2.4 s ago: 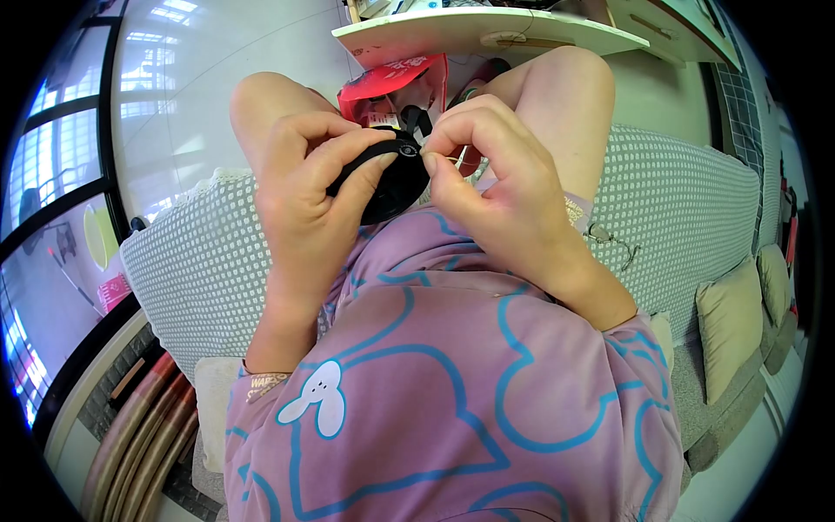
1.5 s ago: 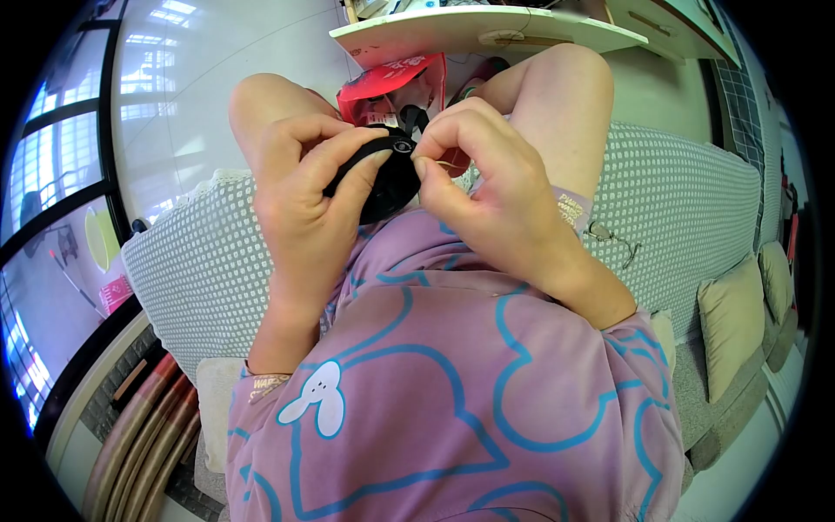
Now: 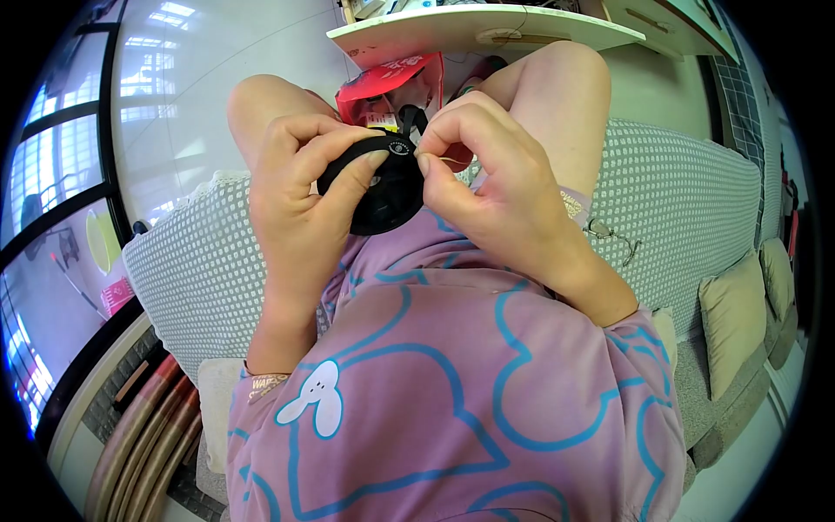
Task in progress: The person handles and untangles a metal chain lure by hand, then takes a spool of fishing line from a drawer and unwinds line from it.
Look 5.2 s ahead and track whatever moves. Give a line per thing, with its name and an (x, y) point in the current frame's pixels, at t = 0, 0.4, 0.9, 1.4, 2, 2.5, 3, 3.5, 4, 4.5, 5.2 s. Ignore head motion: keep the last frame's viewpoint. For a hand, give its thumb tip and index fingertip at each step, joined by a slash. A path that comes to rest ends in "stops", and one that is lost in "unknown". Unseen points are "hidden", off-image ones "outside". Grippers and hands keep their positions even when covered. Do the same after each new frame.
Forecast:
round black reel-like disc with thin wire: (378, 185) (381, 186) (375, 177) (386, 170) (399, 176) (399, 190) (402, 159) (456, 100) (405, 90) hidden hidden
red tote bag: (389, 89) (389, 89) (389, 89) (389, 89) (389, 89) (389, 89) (389, 89) (386, 83) (387, 90) (305, 93) (253, 49)
left hand: (373, 160)/(367, 135) (377, 159)/(371, 135) (369, 143)/(360, 126) (382, 135)/(371, 118) (390, 141)/(386, 128) (387, 140)/(392, 138) (376, 124)/(376, 126) (360, 102)/(357, 94) (343, 112)/(339, 113) (252, 72)/(253, 74) (262, 6)/(266, 5)
right hand: (431, 166)/(439, 151) (429, 168)/(437, 154) (426, 160)/(437, 148) (419, 157)/(426, 149) (428, 164)/(415, 142) (422, 178)/(410, 158) (436, 143)/(423, 133) (462, 84)/(464, 91) (436, 93)/(444, 96) (475, 61)/(473, 58) outside

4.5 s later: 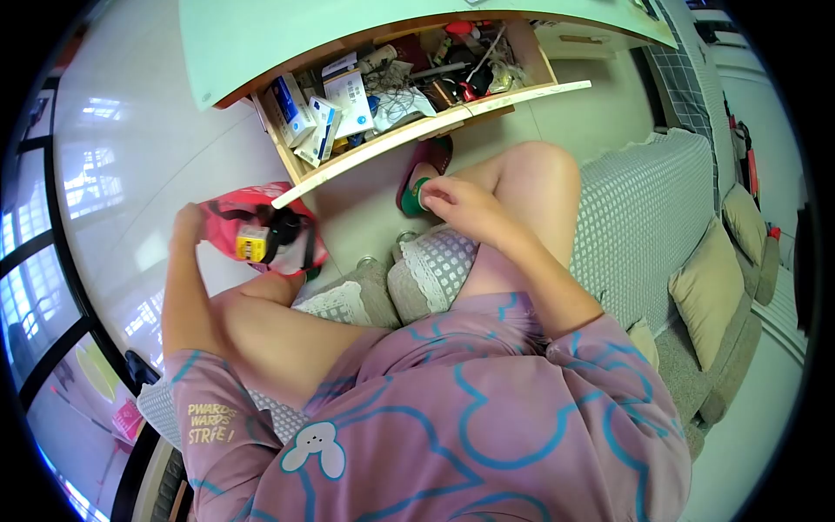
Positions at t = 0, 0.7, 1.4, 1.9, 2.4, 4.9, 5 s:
red tote bag: (261, 228) (226, 197) (226, 197) (226, 197) (226, 197) (226, 197) (218, 200)
tangle of thin black wire: (391, 104) (384, 92) (255, 119) (135, 176) (145, 161) hidden hidden
small dark spool: (442, 93) hidden hidden (455, 87) (463, 79) hidden (205, 211)
left hand: (202, 220)/(203, 219) (192, 182)/(194, 171) (222, 135)/(236, 86) (120, 166)/(126, 131) (132, 150)/(140, 117) unknown
right hand: (430, 199)/(425, 188) (393, 93)/(394, 84) (248, 158)/(230, 136) (435, 101)/(453, 88) (443, 93)/(455, 69) unknown

